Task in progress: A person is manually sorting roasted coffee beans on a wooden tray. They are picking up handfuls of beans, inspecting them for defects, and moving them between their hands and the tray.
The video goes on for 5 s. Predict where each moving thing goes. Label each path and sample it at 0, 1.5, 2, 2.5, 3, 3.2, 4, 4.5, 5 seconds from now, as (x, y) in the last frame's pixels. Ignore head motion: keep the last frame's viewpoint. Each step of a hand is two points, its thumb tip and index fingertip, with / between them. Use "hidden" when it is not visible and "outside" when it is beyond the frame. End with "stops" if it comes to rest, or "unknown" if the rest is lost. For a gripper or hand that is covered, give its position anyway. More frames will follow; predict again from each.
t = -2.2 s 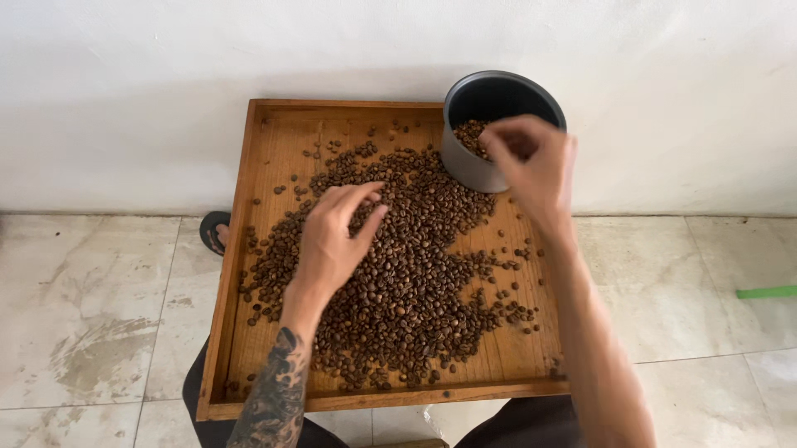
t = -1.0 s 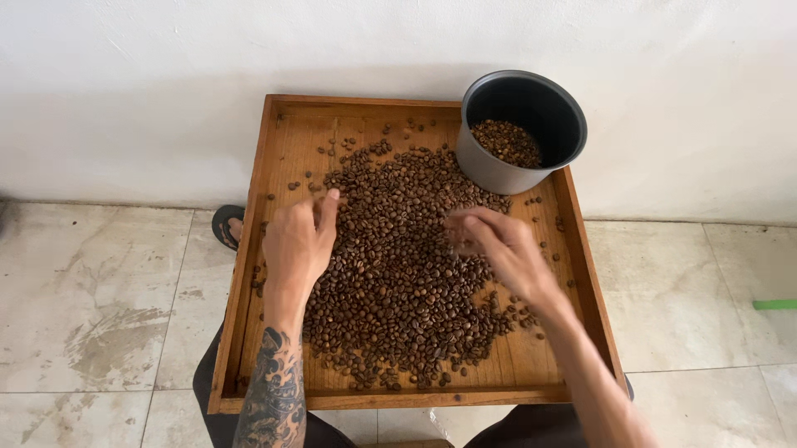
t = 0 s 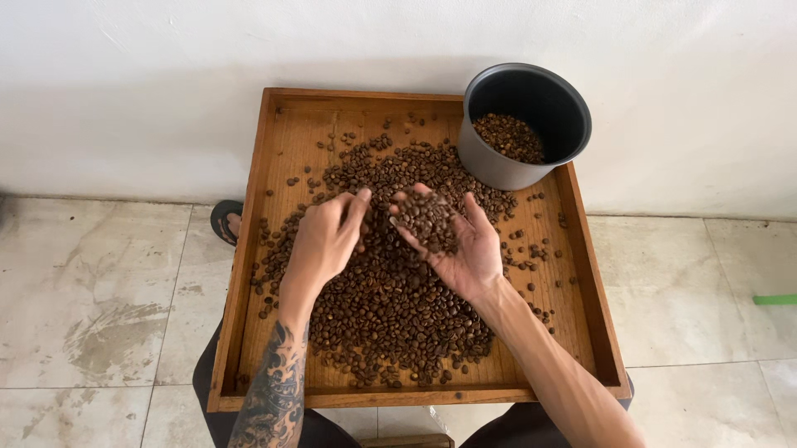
handful of coffee beans: (426, 220) (442, 227) (441, 229) (438, 230) (445, 216) stops
left hand: (364, 194)/(363, 219) (447, 256)/(445, 233) (422, 203)/(423, 193) (405, 195)/(409, 197) (439, 263)/(460, 242) (436, 258)/(454, 242) (449, 242)/(454, 237) (446, 254)/(453, 253) (450, 251)/(455, 241)
right hand: (470, 192)/(417, 186) (489, 194)/(431, 178) (491, 194)/(426, 185) (485, 194)/(423, 187) (507, 193)/(442, 173) (511, 194)/(445, 173) (513, 195)/(445, 175) (514, 195)/(447, 174) (508, 194)/(443, 175)

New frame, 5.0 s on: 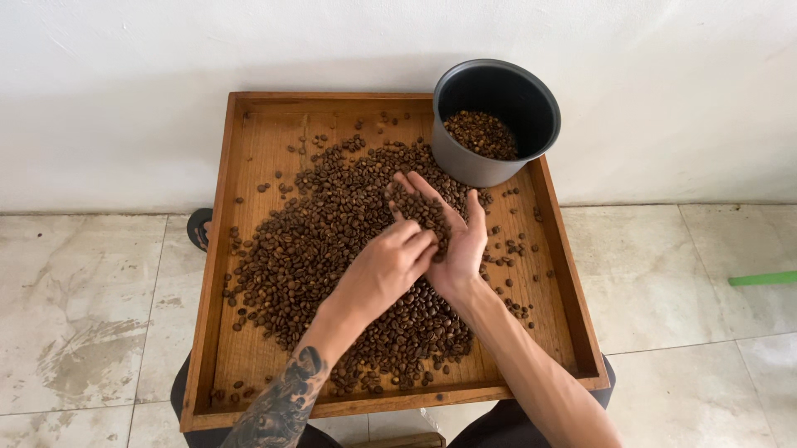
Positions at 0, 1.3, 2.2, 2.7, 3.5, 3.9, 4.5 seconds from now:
pile of roasted coffee beans: (342, 249) (342, 249) (362, 274) (372, 268) (370, 278) stops
left hand: (425, 250)/(430, 241) (341, 190)/(339, 181) (356, 218)/(367, 229) (355, 196)/(357, 204) (340, 187)/(363, 221) (361, 199)/(359, 183) (414, 227)/(424, 210)
right hand: (479, 191)/(415, 174) (486, 89)/(467, 90) (372, 258)/(376, 262) (401, 181)/(399, 183) (444, 176)/(405, 167) (451, 179)/(408, 158) (455, 184)/(411, 155)

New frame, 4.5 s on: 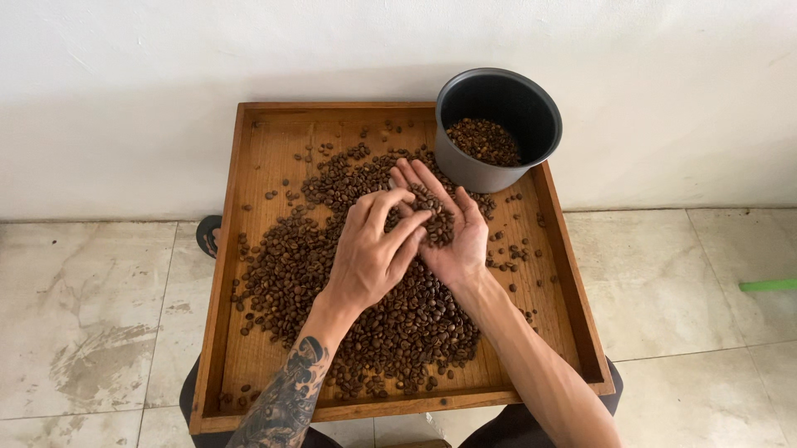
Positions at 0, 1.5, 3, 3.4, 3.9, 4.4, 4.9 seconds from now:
pile of roasted coffee beans: (386, 305) (386, 305) (357, 268) (356, 278) (365, 264) (375, 263) (363, 271)
left hand: (421, 231)/(431, 214) (385, 206)/(390, 188) (283, 198)/(284, 191) (277, 194)/(283, 188) (265, 189)/(270, 180) (248, 189)/(257, 177) (291, 221)/(289, 211)
right hand: (461, 189)/(418, 161) (403, 201)/(393, 202) (304, 299)/(295, 293) (369, 227)/(358, 195) (297, 360)/(268, 334) (328, 276)/(315, 223) (400, 234)/(385, 233)

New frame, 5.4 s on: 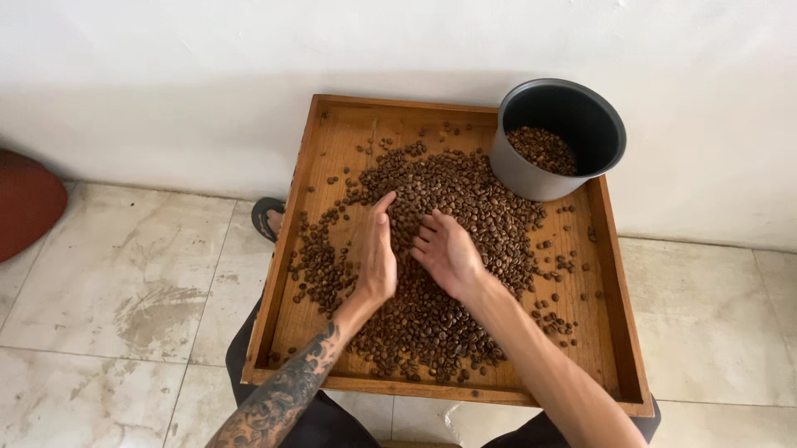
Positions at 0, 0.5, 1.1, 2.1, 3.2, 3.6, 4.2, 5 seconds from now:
pile of roasted coffee beans: (411, 268) (425, 261) stops
handful of coffee beans: hidden (441, 216) (452, 218) (457, 222) (456, 226) (455, 227) (463, 226) (462, 225)
left hand: (379, 212)/(393, 191) (383, 214)/(401, 181) (458, 261)/(467, 215) (447, 240)/(447, 190) (431, 189)/(427, 180) (431, 183)/(425, 181) (422, 200)/(427, 191) (427, 195)/(435, 184)
right hand: (434, 211)/(425, 218) (460, 202)/(430, 181) (473, 198)/(437, 167) (477, 196)/(444, 165) (472, 193)/(436, 166) (470, 198)/(437, 173) (477, 192)/(444, 164) (478, 193)/(443, 162)

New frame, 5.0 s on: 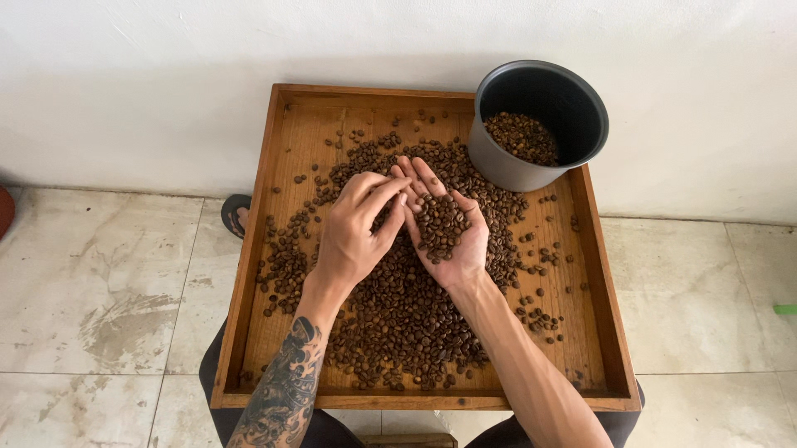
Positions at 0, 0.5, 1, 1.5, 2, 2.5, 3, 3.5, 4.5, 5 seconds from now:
pile of roasted coffee beans: (398, 280) (398, 280) (398, 280) (398, 280) (398, 280) (398, 280) (398, 280) (395, 265) (409, 295) (409, 295)
left hand: (401, 197)/(408, 185) (406, 188)/(408, 180) (367, 175)/(370, 167) (411, 201)/(418, 196) (410, 197)/(421, 180) (432, 218)/(426, 193) (358, 167)/(379, 187) (346, 168)/(373, 157) (434, 219)/(435, 168) (427, 198)/(433, 185)
right hand: (456, 191)/(417, 157) (448, 194)/(406, 166) (420, 209)/(380, 195) (419, 200)/(414, 199) (429, 189)/(421, 192) (485, 142)/(475, 131) (445, 185)/(423, 186) (395, 152)/(371, 154) (462, 171)/(424, 151) (456, 176)/(425, 144)

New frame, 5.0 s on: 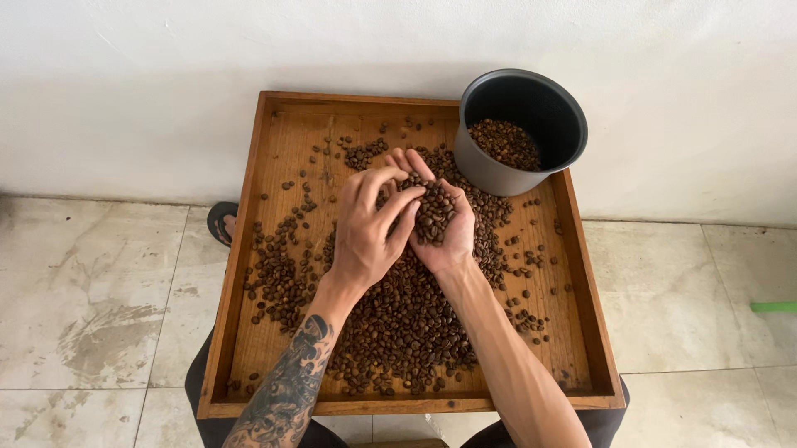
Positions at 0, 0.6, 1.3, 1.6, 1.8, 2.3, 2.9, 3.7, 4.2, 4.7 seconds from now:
left hand: (414, 203)/(420, 191) (395, 194)/(398, 183) (412, 267)/(443, 228) (393, 252)/(423, 198) (407, 264)/(442, 221) (401, 255)/(438, 208) (407, 254)/(437, 198) (397, 265)/(432, 219) (408, 270)/(437, 232) (400, 281)/(440, 225)
right hand: (443, 182)/(411, 150) (442, 184)/(407, 152) (458, 177)/(425, 143) (456, 178)/(423, 142) (457, 179)/(425, 143) (460, 157)/(429, 145) (455, 174)/(415, 139) (453, 180)/(413, 139) stops

